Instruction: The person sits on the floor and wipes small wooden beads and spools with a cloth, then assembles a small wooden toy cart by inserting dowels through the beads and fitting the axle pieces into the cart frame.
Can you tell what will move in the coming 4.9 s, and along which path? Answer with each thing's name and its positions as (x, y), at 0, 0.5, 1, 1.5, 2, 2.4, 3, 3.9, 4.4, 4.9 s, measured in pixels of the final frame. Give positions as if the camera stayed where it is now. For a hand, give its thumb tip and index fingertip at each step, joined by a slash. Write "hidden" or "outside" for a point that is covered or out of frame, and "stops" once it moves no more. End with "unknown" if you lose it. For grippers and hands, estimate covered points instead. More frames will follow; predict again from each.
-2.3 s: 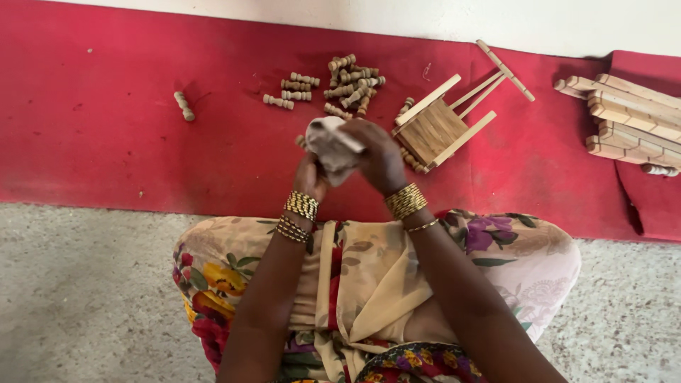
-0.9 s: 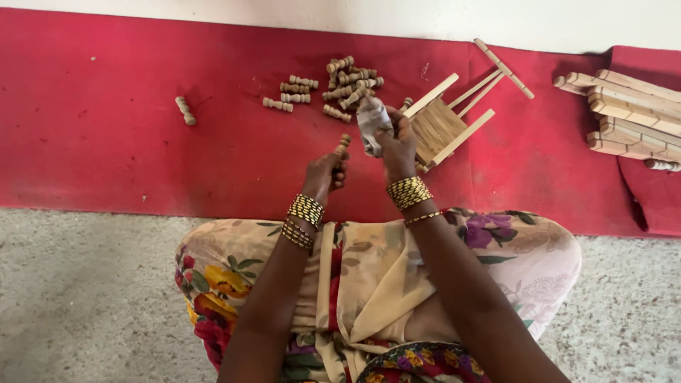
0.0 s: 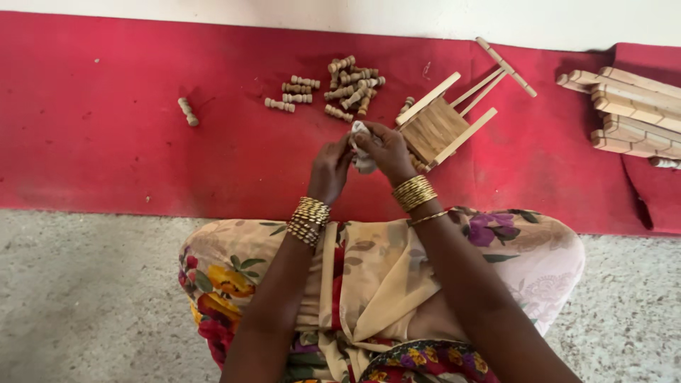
small grey-white cloth: (362, 147) (344, 137) (368, 130) (363, 150) (361, 151) (362, 138) (308, 114) (319, 143) (368, 126) (375, 128)
darker turned wooden spool: (297, 88) (297, 88) (297, 88) (297, 88) (297, 88) (297, 88) (297, 88) (300, 139) (339, 152) (339, 152)
left hand: (349, 152)/(348, 130) (350, 151)/(345, 145) (355, 152)/(346, 143) (348, 150)/(351, 143) (357, 152)/(355, 130) (351, 149)/(342, 127) (328, 141)/(326, 129) (312, 140)/(320, 133) (305, 127)/(306, 136) (336, 143)/(341, 119)
right hand: (359, 137)/(356, 125) (343, 143)/(341, 136) (372, 120)/(373, 113) (370, 135)/(364, 132) (356, 130)/(360, 129) (363, 122)/(366, 114) (295, 87)/(293, 77) (311, 146)/(310, 131) (362, 118)/(364, 110) (376, 128)/(379, 116)

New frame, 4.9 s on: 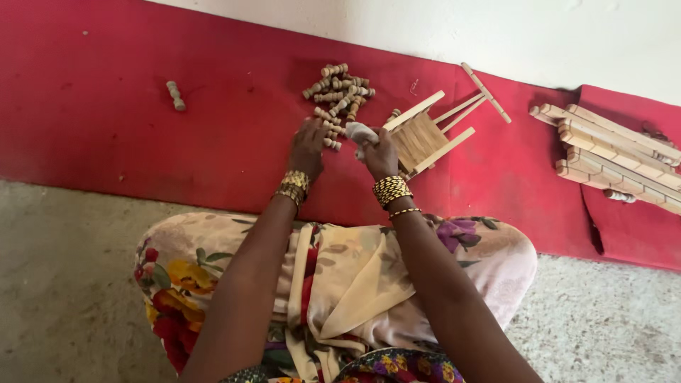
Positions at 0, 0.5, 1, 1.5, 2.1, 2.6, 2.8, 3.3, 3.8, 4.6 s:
small grey-white cloth: (361, 135) (355, 145) (359, 135) (355, 141) (339, 134) (352, 133) (339, 143) (335, 140) (354, 131) (346, 133)
turned wooden spool: (328, 117) (328, 117) (328, 117) (328, 117) (335, 155) (335, 159) (334, 130) (339, 132) (336, 137) (333, 152)
left hand: (321, 147)/(328, 123) (332, 159)/(330, 142) (308, 147)/(313, 137) (330, 143)/(332, 127) (331, 144)/(341, 143) (344, 154)/(347, 148) (345, 157)/(336, 149) (338, 156)/(333, 146) (333, 148)/(342, 150) (329, 149)/(337, 153)
right hand: (362, 136)/(365, 125) (359, 135)/(355, 127) (353, 145)/(351, 127) (351, 142)/(350, 142) (346, 146)/(349, 131) (359, 135)/(362, 132) (343, 150)/(346, 139) (336, 144)/(340, 137) (346, 136)/(347, 134) (347, 137)/(346, 124)

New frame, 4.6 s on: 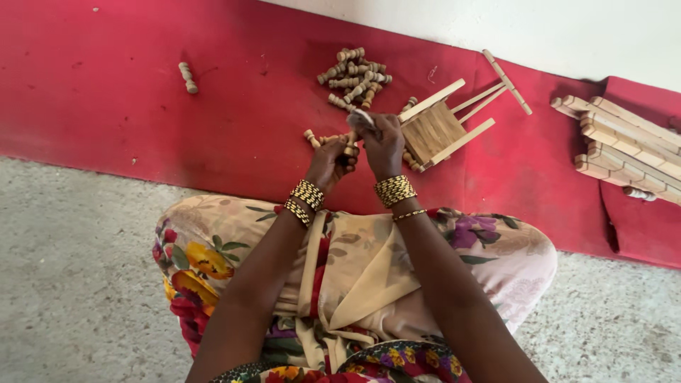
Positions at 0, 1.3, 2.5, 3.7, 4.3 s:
small grey-white cloth: (360, 121) (348, 133) (366, 124) (349, 133) (371, 121)
turned wooden spool: (352, 143) (346, 124) (352, 136) hidden (359, 97)
left hand: (342, 136)/(350, 141) (337, 134)/(347, 134) (339, 136)/(350, 139) (344, 138)/(348, 144) (327, 135)/(326, 127)
right hand: (361, 125)/(361, 112) (353, 137)/(348, 124) (361, 125)/(361, 115) (343, 135)/(349, 119) (372, 113)/(373, 105)

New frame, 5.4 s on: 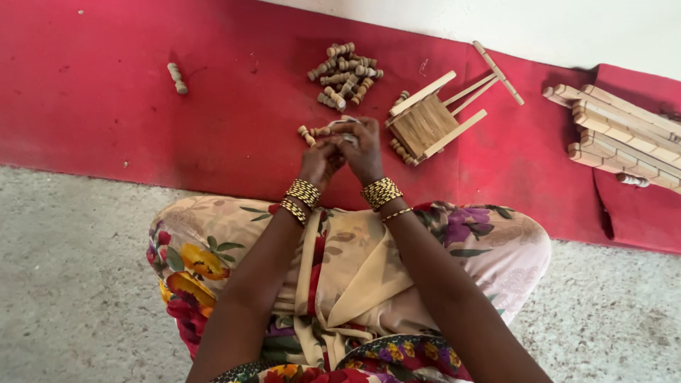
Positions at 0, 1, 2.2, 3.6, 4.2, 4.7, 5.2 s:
small grey-white cloth: (345, 128) (356, 116) (349, 121) (332, 129) (339, 125) (339, 127) (326, 136)
turned wooden spool: hidden (344, 139) (341, 141) (335, 120) hidden hidden (331, 124)
right hand: (335, 136)/(337, 129) (352, 123)/(353, 111) (356, 126)/(357, 112) (342, 133)/(336, 126) (343, 124)/(345, 120) (343, 130)/(345, 122) (337, 142)/(330, 133)

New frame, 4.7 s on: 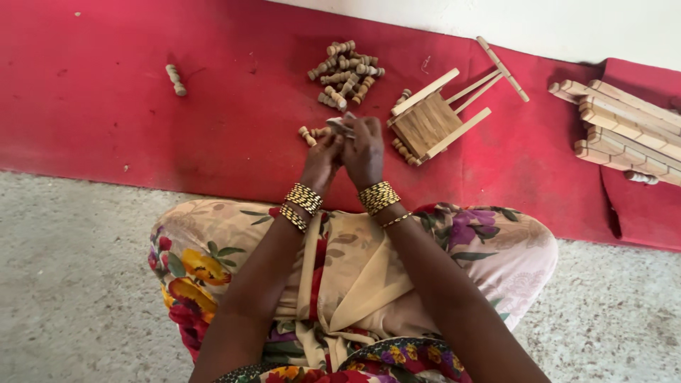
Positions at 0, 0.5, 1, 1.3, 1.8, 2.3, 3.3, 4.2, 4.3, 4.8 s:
small grey-white cloth: (340, 127) (328, 136) (320, 140) (352, 120) (353, 121) (359, 121) (357, 122) (361, 115) (360, 116) (349, 129)
turned wooden spool: hidden (332, 123) (330, 125) (345, 135) (347, 144) (350, 139) (347, 142) (348, 140) (350, 136) (342, 140)
left hand: (336, 137)/(345, 130) (325, 135)/(333, 129) (319, 137)/(328, 131) (340, 138)/(348, 135) (340, 137)/(349, 138) (344, 138)/(353, 138) (341, 137)/(350, 134) (345, 142)/(355, 141) (342, 138)/(353, 138) (339, 136)/(348, 135)
right hand: (344, 130)/(346, 122) (338, 142)/(331, 133) (335, 143)/(326, 132) (354, 126)/(357, 115) (355, 123)/(355, 114) (359, 126)/(362, 117) (358, 126)/(358, 121) (364, 119)/(363, 113) (358, 117)/(358, 109) (348, 131)/(346, 123)

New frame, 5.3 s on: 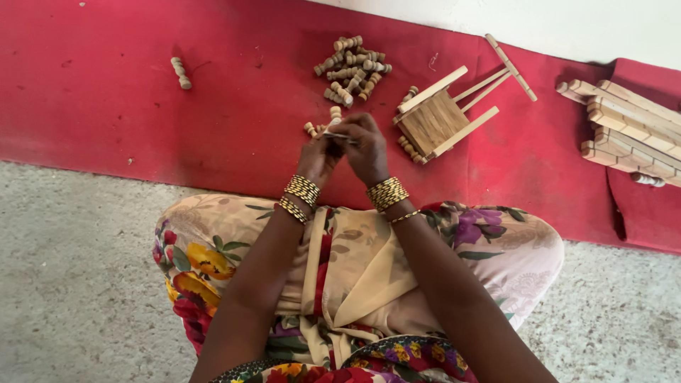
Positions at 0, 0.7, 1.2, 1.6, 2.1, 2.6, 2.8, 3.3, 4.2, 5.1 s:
small grey-white cloth: (338, 136) (334, 134) (334, 132) (362, 121) (350, 128) (361, 115) (330, 134) (342, 142) (344, 127) (359, 120)
turned wooden spool: (335, 117) (343, 115) (343, 118) (342, 134) hidden hidden hidden (364, 90) stops
turned wooden spool: (311, 130) (311, 130) (311, 130) (311, 130) (311, 130) (311, 130) (310, 131) (320, 130) (343, 113) (344, 114)
left hand: (325, 127)/(336, 124) (324, 125)/(335, 124) (337, 133)/(338, 125) (347, 136)/(344, 125) (338, 134)/(343, 131) (315, 128)/(318, 119) (316, 132)/(319, 123) (333, 132)/(339, 142) (338, 132)/(347, 134) (350, 140)/(341, 130)
right hand: (338, 137)/(333, 127) (349, 138)/(334, 126) (349, 132)/(337, 121) (354, 125)/(353, 114) (344, 127)/(352, 106) (362, 102)/(360, 97) (326, 131)/(319, 112) (343, 142)/(336, 140) (354, 131)/(346, 121) (358, 122)/(360, 114)

